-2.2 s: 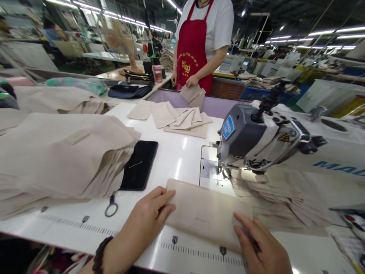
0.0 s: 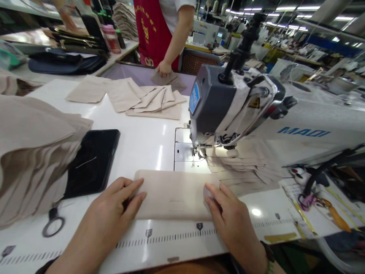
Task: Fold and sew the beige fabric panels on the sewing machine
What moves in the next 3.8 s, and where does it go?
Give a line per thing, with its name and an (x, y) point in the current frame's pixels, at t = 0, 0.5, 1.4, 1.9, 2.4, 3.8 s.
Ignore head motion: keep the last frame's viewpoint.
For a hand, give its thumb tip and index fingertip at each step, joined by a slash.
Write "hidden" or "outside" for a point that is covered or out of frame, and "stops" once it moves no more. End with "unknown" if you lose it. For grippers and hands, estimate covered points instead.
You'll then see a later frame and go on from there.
folded beige fabric panel: (174, 195) (174, 195) (177, 195) (176, 196) (180, 179) (182, 147)
left hand: (144, 191)/(145, 182) (144, 192)/(144, 184) (144, 190)/(146, 182) (146, 192)/(152, 185) (179, 175)/(177, 160) (191, 165)/(191, 156)
right hand: (212, 196)/(205, 187) (212, 196)/(204, 187) (211, 192)/(207, 187) (207, 198)/(193, 193) (208, 194)/(197, 192) (199, 175)/(195, 167)

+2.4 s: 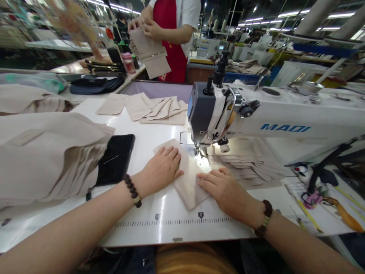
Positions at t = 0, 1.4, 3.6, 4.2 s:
folded beige fabric panel: (184, 174) (186, 147) (186, 138) (185, 135)
left hand: (182, 171)/(181, 158) (193, 162)/(194, 155) unknown
right hand: (207, 186)/(198, 185) (200, 171)/(197, 165) (198, 168)/(197, 158) (199, 168)/(197, 159)

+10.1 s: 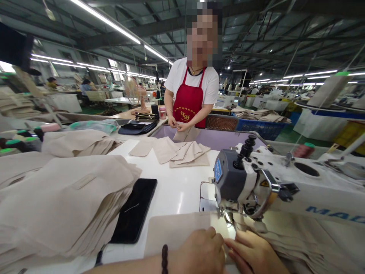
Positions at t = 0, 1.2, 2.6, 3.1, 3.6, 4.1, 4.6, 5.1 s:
folded beige fabric panel: (184, 234) (186, 236) (189, 201) (190, 199) (188, 198) (183, 198) (195, 263) (211, 261)
left hand: outside/(214, 257) (227, 266)/(225, 273) (218, 227)/(223, 227) (219, 221)/(226, 224) (219, 222)/(225, 221) (197, 207)/(204, 208) (191, 225)/(193, 207) (192, 225)/(195, 201)
right hand: (230, 248)/(229, 253) (235, 271)/(234, 267) (227, 250)/(224, 228) (226, 250)/(224, 230) (227, 249)/(223, 230) (230, 248)/(223, 233) (232, 259)/(214, 243) (225, 267)/(222, 242)

